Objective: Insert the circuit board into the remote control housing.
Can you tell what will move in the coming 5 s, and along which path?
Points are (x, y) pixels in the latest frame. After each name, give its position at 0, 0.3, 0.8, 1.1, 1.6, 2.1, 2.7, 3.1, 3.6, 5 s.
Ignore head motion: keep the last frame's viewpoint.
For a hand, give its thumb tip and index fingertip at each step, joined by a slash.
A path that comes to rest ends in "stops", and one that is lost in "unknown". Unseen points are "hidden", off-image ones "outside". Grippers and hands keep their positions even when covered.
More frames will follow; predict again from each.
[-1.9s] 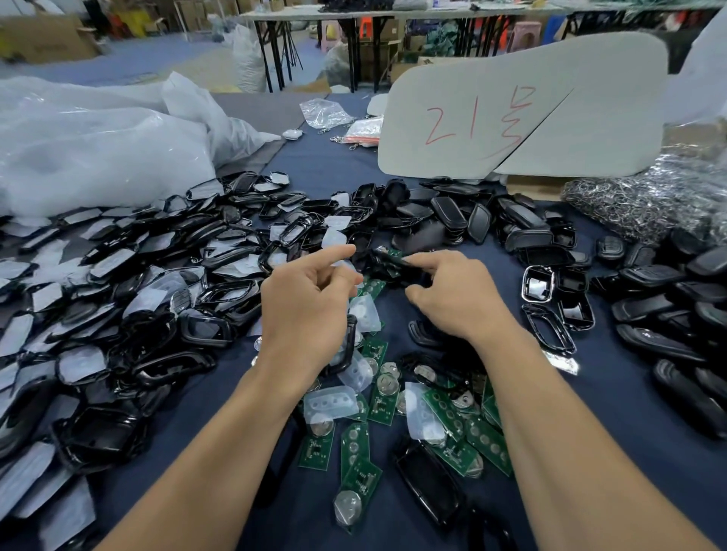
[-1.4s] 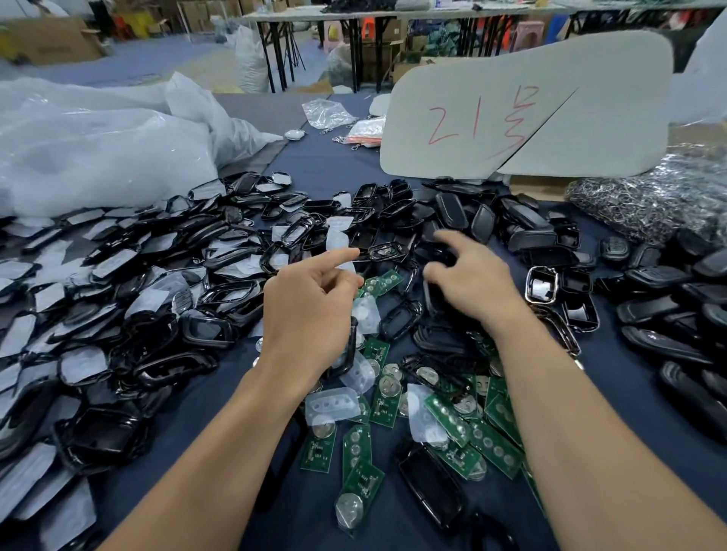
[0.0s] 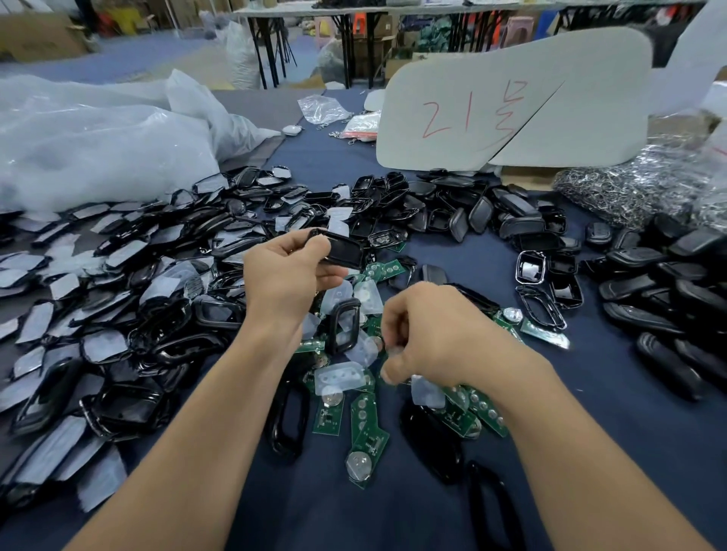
black remote housing half: (338, 249) (352, 254) (368, 254) (379, 252) (389, 254) (384, 259) (380, 257) (382, 255) (380, 260) (380, 251)
green circuit board: hidden (392, 303) (405, 265) (387, 262) (392, 264) (388, 268) (382, 263) (384, 264) (384, 267) (389, 259)
left hand: (322, 245)/(329, 245) (333, 248)/(340, 247) (342, 252)/(348, 245) (362, 257)/(374, 253) (377, 270)/(380, 255) (376, 272)/(373, 252) (375, 269)/(375, 255) (377, 267)/(372, 254) (376, 279)/(371, 258) (383, 268)/(373, 247)
right hand: (387, 374)/(395, 352) (390, 319)/(390, 303) (411, 263)/(422, 244) (394, 256)/(403, 256) (399, 257)/(408, 272) (394, 261)/(405, 282) (386, 254)/(403, 279) (392, 263)/(405, 265) (389, 273)/(391, 267) (405, 252)/(411, 270)

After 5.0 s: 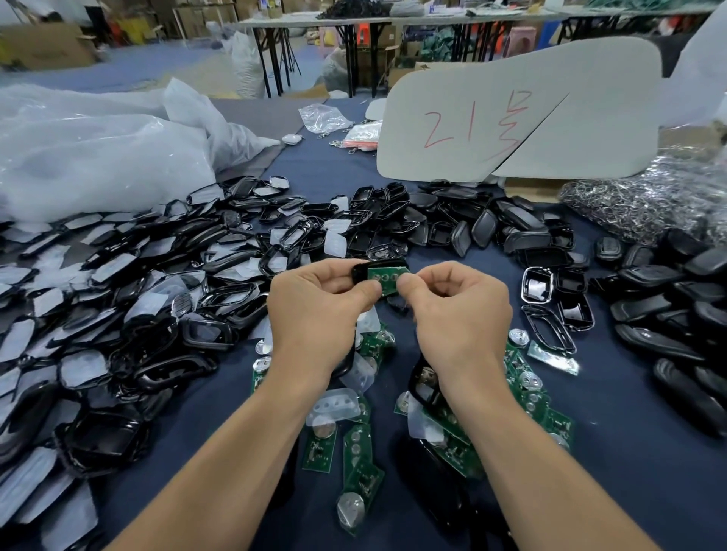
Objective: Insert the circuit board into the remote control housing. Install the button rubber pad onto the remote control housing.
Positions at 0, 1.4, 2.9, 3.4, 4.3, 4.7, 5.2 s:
black remote housing half: (377, 269) (375, 273) (137, 252) (136, 255) (213, 256) (350, 306) (341, 280)
green circuit board: (386, 278) (380, 282) hidden hidden hidden (350, 308) (343, 285)
black remote button cover: hidden hidden hidden hidden (333, 275) (387, 283) (389, 270)
left hand: (381, 287)/(370, 266) (373, 286)/(371, 271) (132, 257)/(133, 255) (134, 258)/(135, 258) (205, 253)/(215, 252) (370, 288)/(382, 290) (369, 288)/(369, 283)
right hand: (403, 271)/(409, 290) (399, 273)/(423, 301) (279, 282)/(258, 281) (247, 264)/(234, 270) (335, 286)/(317, 292) (387, 294)/(382, 286) (413, 265)/(391, 285)

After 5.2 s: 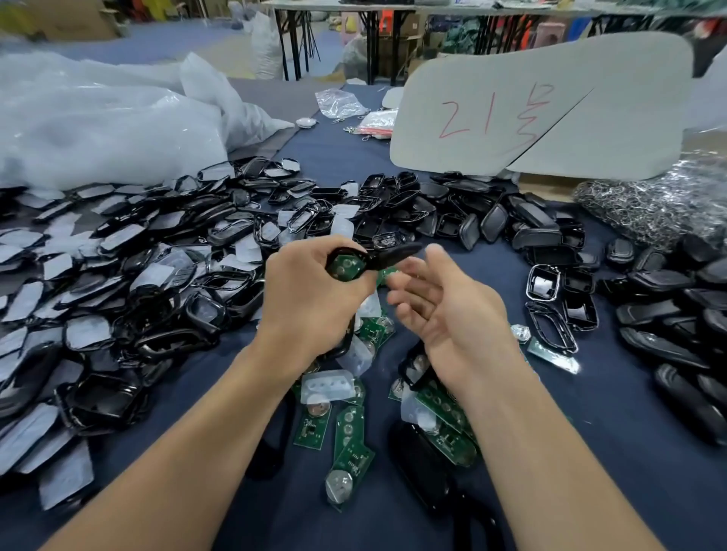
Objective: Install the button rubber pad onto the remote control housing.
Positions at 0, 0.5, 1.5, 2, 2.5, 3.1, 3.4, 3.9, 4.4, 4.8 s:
black remote housing half: (345, 261) (329, 249) (343, 257) (340, 254) (339, 254) (329, 247) (326, 242) (341, 253) (343, 259) (334, 262)
green circuit board: (346, 267) (329, 252) (344, 263) (340, 259) (340, 257) (329, 251) (326, 243) (345, 258) (344, 261) (333, 264)
black remote button cover: (394, 255) (392, 267) (391, 278) (385, 275) (387, 280) (382, 279) (390, 272) (388, 273) (378, 268) (380, 275)
translucent rubber button pad: hidden (390, 262) (389, 270) (385, 270) (385, 274) (380, 273) (388, 265) (387, 266) (376, 264) (377, 271)
left hand: (373, 271)/(373, 266) (374, 254)/(368, 262) (389, 278)/(387, 279) (383, 274)/(388, 275) (378, 263)/(378, 274) (377, 263)/(383, 258) (367, 235)/(372, 245) (340, 256)/(350, 245) (346, 263)/(359, 237) (323, 245)/(361, 243)
right hand: (418, 252)/(396, 270) (407, 276)/(400, 268) (402, 270)/(400, 266) (397, 272)/(391, 269) (393, 277)/(395, 272) (392, 268)/(361, 274) (401, 267)/(366, 265) (387, 279)/(378, 256) (373, 284)/(372, 267) (378, 279)/(378, 267)

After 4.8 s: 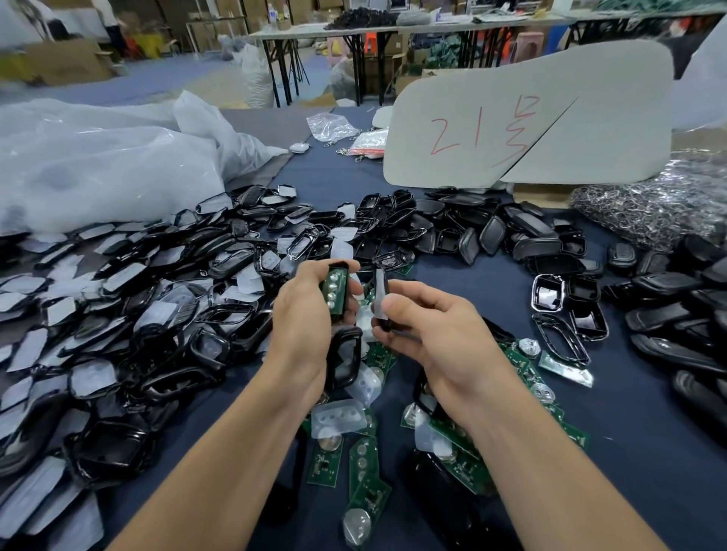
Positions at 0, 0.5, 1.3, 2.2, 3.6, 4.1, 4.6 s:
black remote housing half: (335, 289) (371, 285) (376, 284) (323, 306) (337, 294) stops
green circuit board: (334, 291) hidden hidden (323, 302) hidden hidden hidden
black remote button cover: (382, 299) (379, 284) (383, 285) (405, 306) (391, 317) stops
translucent rubber button pad: (378, 294) hidden hidden (403, 296) (389, 307) stops
left hand: (323, 273)/(360, 268) (373, 285)/(382, 261) (366, 277)/(392, 260) (333, 274)/(347, 259) (379, 292)/(372, 291) (376, 292)/(377, 293) (372, 300)/(383, 293)
right hand: (379, 303)/(379, 290) (371, 300)/(373, 279) (366, 309)/(381, 268) (399, 306)/(384, 292) (385, 310)/(368, 308) stops

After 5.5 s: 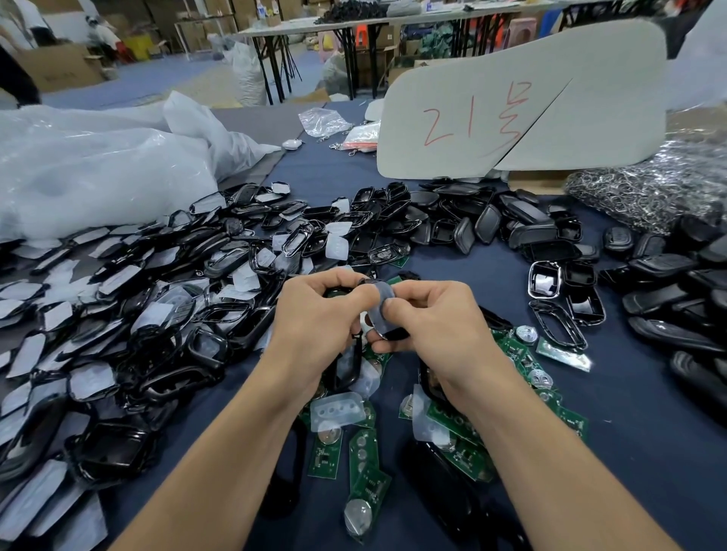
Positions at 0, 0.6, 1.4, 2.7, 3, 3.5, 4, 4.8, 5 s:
black remote housing half: (337, 291) (334, 290) (331, 284) (353, 293) (364, 293) (384, 289) (376, 280) stops
black remote button cover: (386, 315) (384, 311) (383, 308) (357, 294) (370, 292) (389, 287) (381, 278) stops
left hand: (379, 288)/(378, 285) (369, 285)/(374, 290) (367, 276)/(373, 281) (335, 258)/(372, 251) (344, 242)/(393, 243) (377, 310)/(385, 259) (374, 294)/(376, 256) (377, 282)/(376, 256) (373, 280)/(377, 255)
right hand: (386, 308)/(368, 310) (381, 308)/(365, 306) (381, 295)/(370, 296) (344, 317)/(353, 298) (351, 318)/(373, 299) (387, 312)/(384, 282) (375, 311)/(383, 274) (386, 294)/(393, 267) (389, 291)/(390, 271)

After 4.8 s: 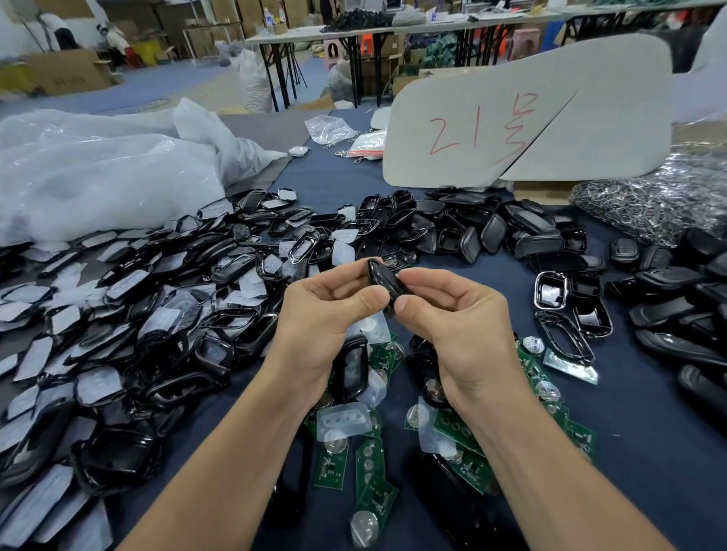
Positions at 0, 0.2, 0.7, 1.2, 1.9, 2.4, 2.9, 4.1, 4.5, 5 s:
black remote housing half: (385, 284) (384, 288) (386, 292) (386, 288) (387, 279) (387, 285) (382, 305) (375, 290) (385, 283) (381, 274)
black remote button cover: (390, 282) (389, 286) (390, 291) (391, 287) (391, 277) (390, 282) (382, 305) (376, 290) (388, 283) (384, 273)
left hand: (385, 292)/(384, 265) (382, 290)/(386, 265) (387, 309)/(382, 272) (386, 308)/(384, 265) (386, 290)/(385, 259) (388, 299)/(387, 263) (369, 286)/(376, 284) (359, 266)/(392, 271) (368, 279)/(393, 250) (385, 291)/(378, 255)
right hand: (394, 304)/(401, 277) (397, 300)/(398, 281) (390, 323)/(397, 294) (386, 319)/(398, 286) (393, 306)/(403, 277) (387, 318)/(395, 285) (384, 313)/(381, 290) (384, 299)/(373, 293) (397, 292)/(378, 293) (376, 300)/(374, 283)

